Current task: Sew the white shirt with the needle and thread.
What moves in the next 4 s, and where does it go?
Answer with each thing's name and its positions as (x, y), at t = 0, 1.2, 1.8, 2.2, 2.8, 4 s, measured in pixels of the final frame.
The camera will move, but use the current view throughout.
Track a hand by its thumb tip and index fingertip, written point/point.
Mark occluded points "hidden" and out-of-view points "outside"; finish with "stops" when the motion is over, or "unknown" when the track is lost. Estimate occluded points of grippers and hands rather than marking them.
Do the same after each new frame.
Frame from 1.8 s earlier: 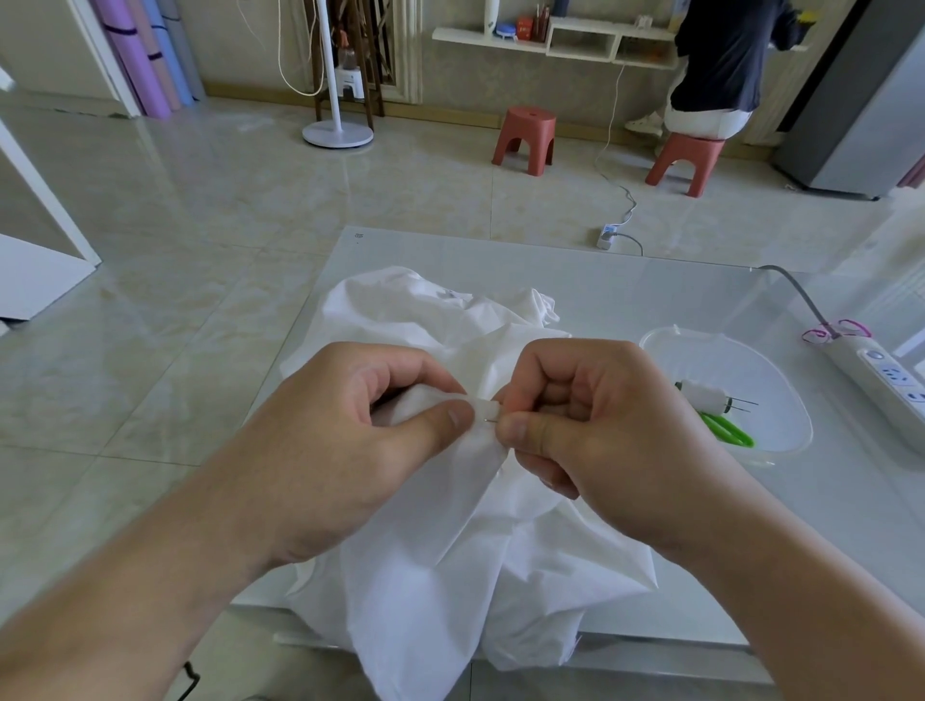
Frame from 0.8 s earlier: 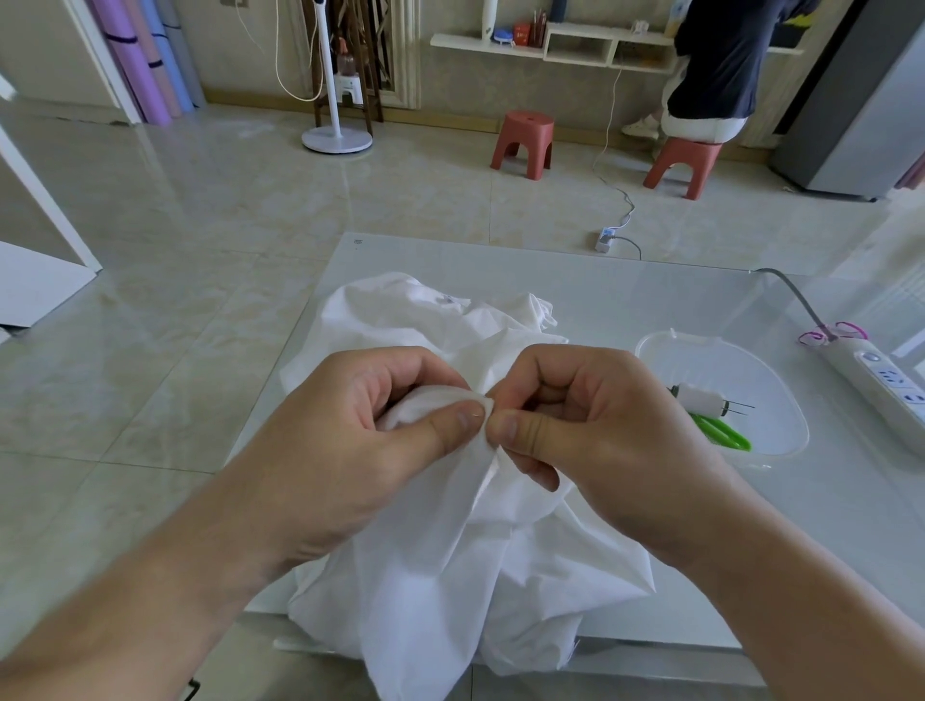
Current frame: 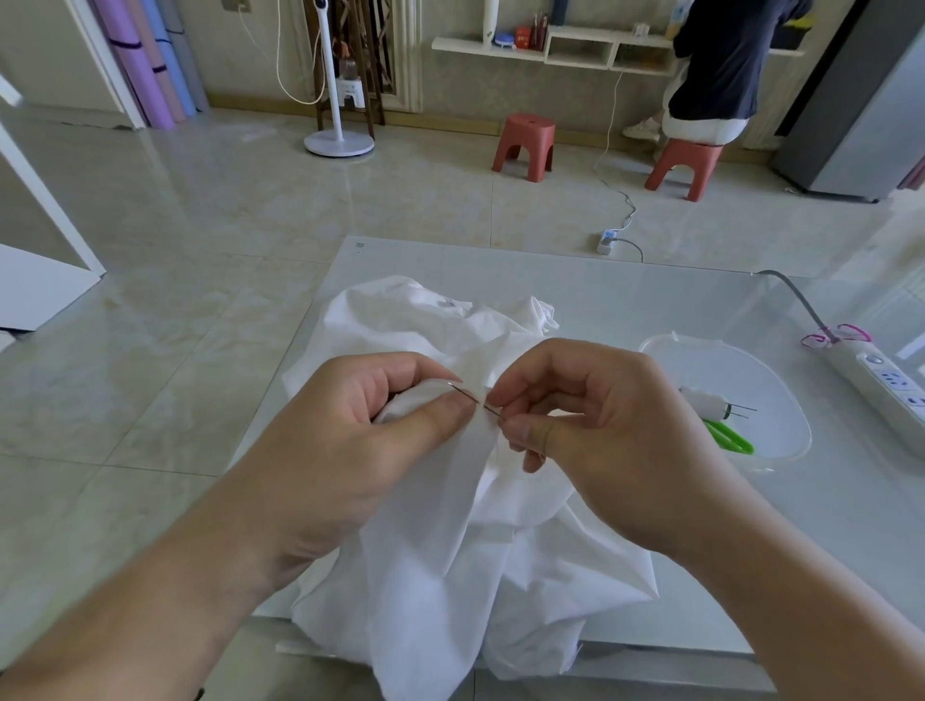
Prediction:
sewing needle with thread: (476, 400) (580, 306) (545, 334) (584, 313) (589, 378) (588, 383)
left hand: (465, 399)/(481, 413) (446, 406)/(436, 436) (502, 423)/(516, 441) (475, 406)/(489, 437) (467, 406)/(478, 434) (467, 407)/(475, 439)
right hand: (507, 430)/(500, 416) (572, 342)/(570, 357) (553, 358)/(555, 374) (607, 348)/(586, 343) (547, 381)/(559, 407) (550, 397)/(562, 422)

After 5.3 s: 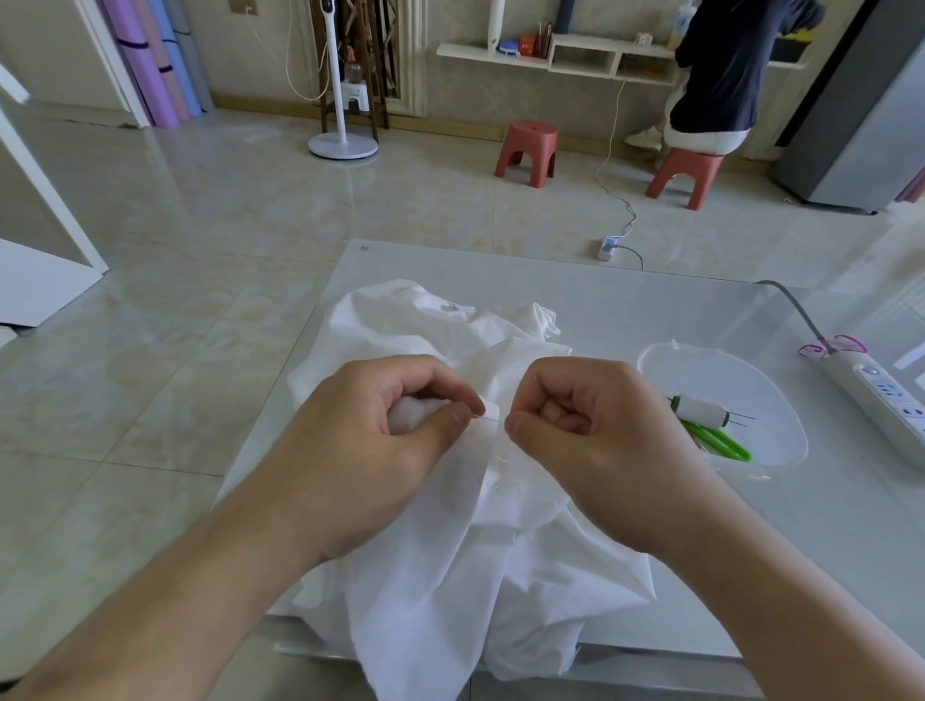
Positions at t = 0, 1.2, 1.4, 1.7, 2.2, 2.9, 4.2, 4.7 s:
sewing needle with thread: hidden (552, 386) (551, 397) (560, 399) (518, 376) (501, 425) (548, 420) (553, 421)
left hand: (467, 407)/(484, 417) (471, 421)/(475, 432) (470, 413)/(477, 417) (470, 410)/(480, 416) (465, 404)/(479, 410) (450, 399)/(482, 410) (452, 403)/(472, 424) (454, 404)/(471, 431)
right hand: (520, 424)/(541, 453) (513, 396)/(518, 404) (493, 425)/(513, 430) (505, 416)/(519, 433) (533, 387)/(534, 413) (486, 431)/(503, 449) (512, 421)/(513, 432) (515, 423)/(518, 437)

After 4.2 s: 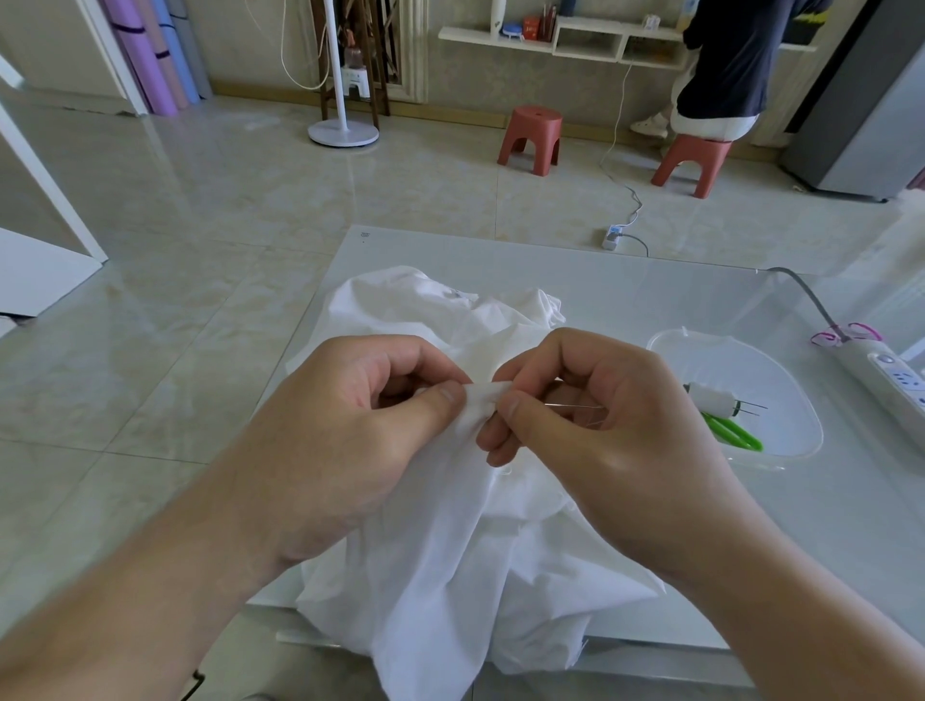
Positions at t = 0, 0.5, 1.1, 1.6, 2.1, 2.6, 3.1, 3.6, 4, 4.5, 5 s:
sewing needle with thread: (556, 406) (561, 407) (552, 408) (498, 409) (500, 409) (491, 407) (499, 393) (492, 393) (497, 385) (482, 409) (484, 397)
left hand: (455, 388)/(476, 411) (457, 390)/(475, 418) (471, 397)/(490, 415) (462, 387)/(469, 406) (488, 391)/(477, 411) (489, 402)/(478, 412) (486, 404)/(490, 417) (486, 397)/(483, 414) (468, 389)/(468, 405) (484, 407)/(486, 416) (484, 403)/(486, 412)
right hand: (518, 408)/(519, 419) (521, 410)/(525, 424) (509, 409)/(518, 426) (507, 415)/(522, 432) (493, 426)/(512, 432) (474, 432)/(499, 437) (505, 407)/(514, 431) (483, 397)/(504, 427) (524, 397)/(512, 421) (507, 422)/(511, 437) (516, 393)/(513, 419)

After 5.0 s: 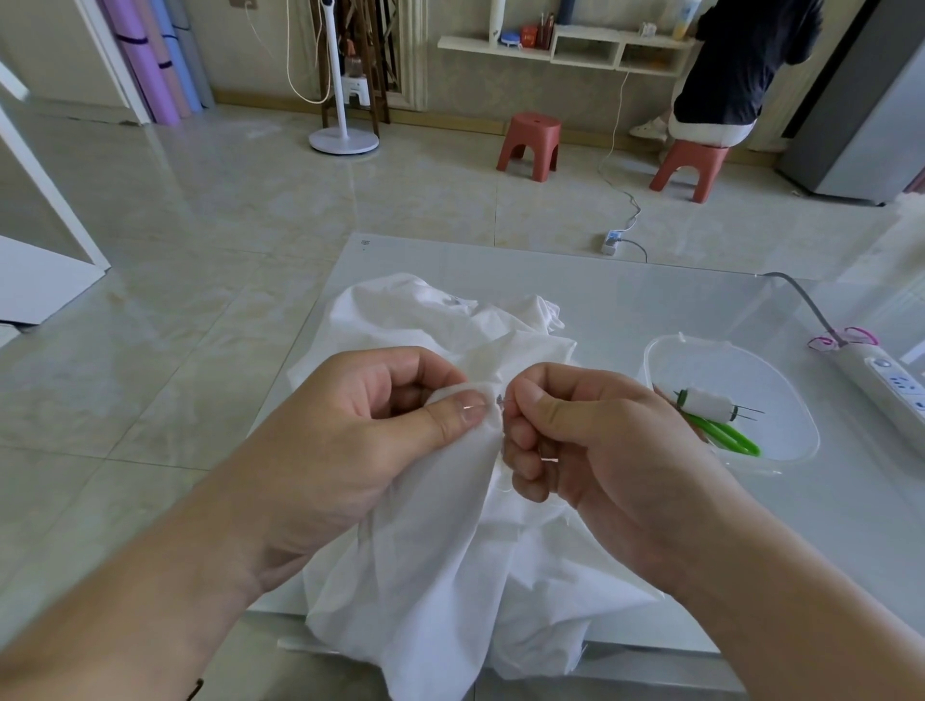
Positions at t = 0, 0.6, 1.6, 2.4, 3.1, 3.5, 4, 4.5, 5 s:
sewing needle with thread: (483, 405) (476, 395) (602, 302) (529, 367) (584, 342) hidden hidden hidden hidden
left hand: (482, 411)/(484, 420) (473, 392)/(482, 416) (467, 410)/(453, 424) (465, 391)/(452, 413) (492, 397)/(502, 407) (486, 398)/(490, 416) stops
right hand: (514, 400)/(511, 426) (511, 404)/(488, 370) (563, 350)/(566, 356) (556, 382)/(534, 395) (565, 367)/(577, 395) (519, 410)/(509, 397) (572, 396)/(568, 404) (553, 400)/(556, 423) (503, 417)/(518, 440)

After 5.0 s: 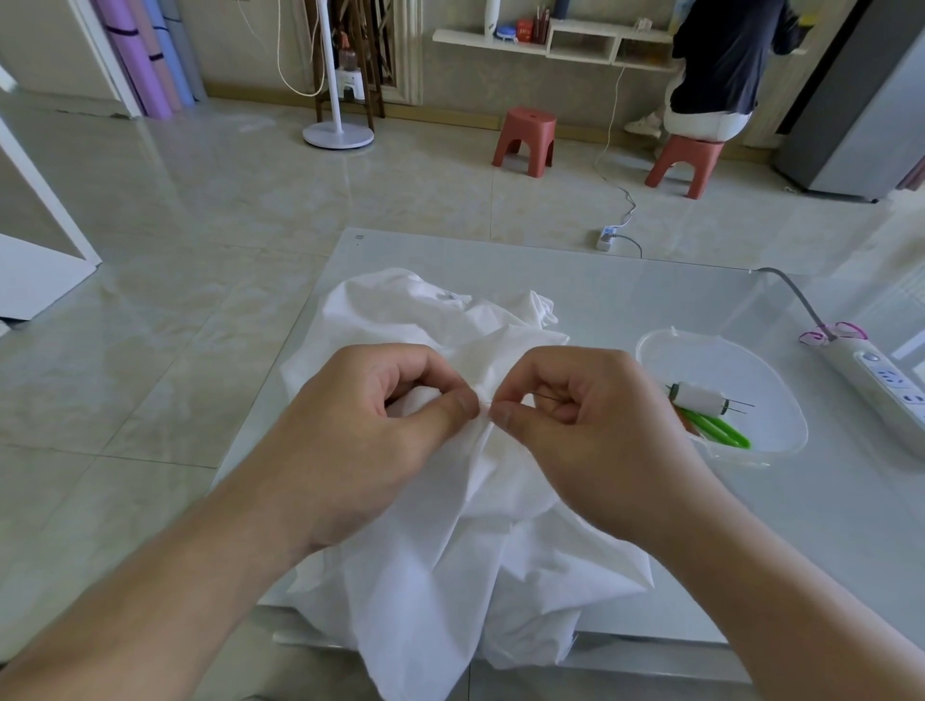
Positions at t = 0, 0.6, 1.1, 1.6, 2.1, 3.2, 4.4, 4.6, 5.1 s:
sewing needle with thread: hidden (564, 373) (576, 379) (597, 371) hidden (485, 395) (482, 402) stops
left hand: (476, 393)/(478, 415) (474, 380)/(465, 410) (470, 385)/(469, 405) (447, 395)/(462, 369) (471, 415)/(477, 385) (462, 385)/(471, 399) (458, 390)/(475, 409) (458, 390)/(475, 406) (458, 388)/(467, 405)
right hand: (495, 410)/(510, 432) (572, 421)/(559, 429) (587, 420)/(583, 419) (606, 402)/(601, 404) (485, 400)/(470, 394) (498, 393)/(523, 420) (499, 407)/(517, 435) stops

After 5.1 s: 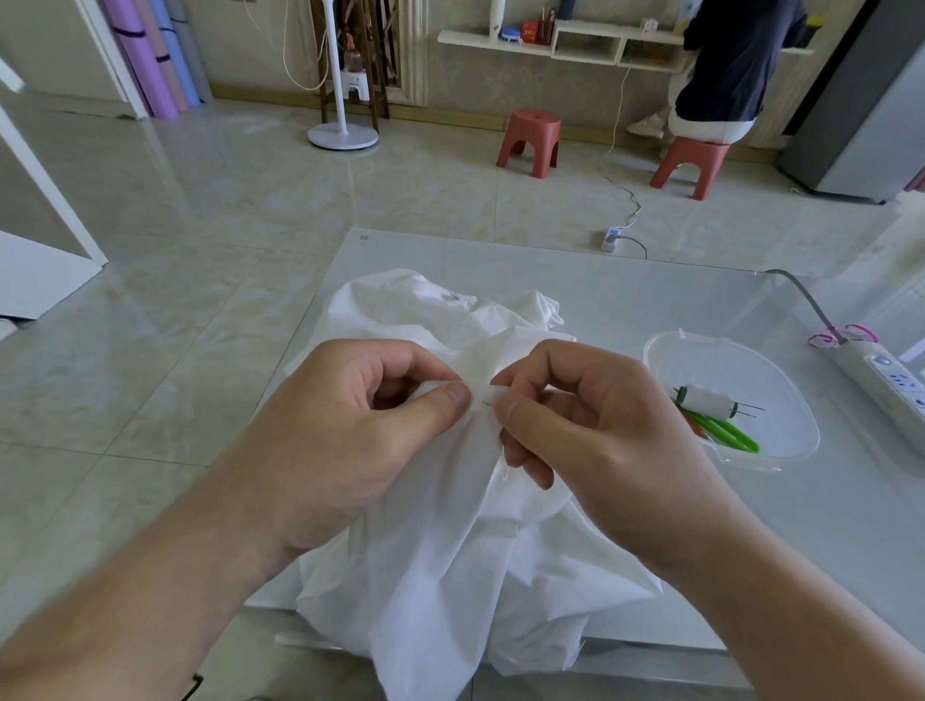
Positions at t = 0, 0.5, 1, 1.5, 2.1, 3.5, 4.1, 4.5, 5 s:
sewing needle with thread: (490, 405) (488, 409) (490, 412) (494, 414) (500, 420) (489, 397) (475, 389) (458, 392) (472, 407)
left hand: (465, 390)/(475, 407) (470, 395)/(474, 408) (469, 399)/(470, 409) (472, 396)/(469, 404) (488, 407)/(486, 422) (483, 393)/(483, 409) (475, 399)/(495, 411) (491, 394)/(491, 414) (478, 419)/(465, 436)
right hand: (512, 409)/(526, 435) (508, 411)/(528, 435) (497, 416)/(530, 434) (506, 421)/(534, 435) (505, 430)/(522, 441) (521, 424)/(504, 417) (520, 420)/(512, 394) (505, 403)/(501, 364) (476, 422)/(479, 407)

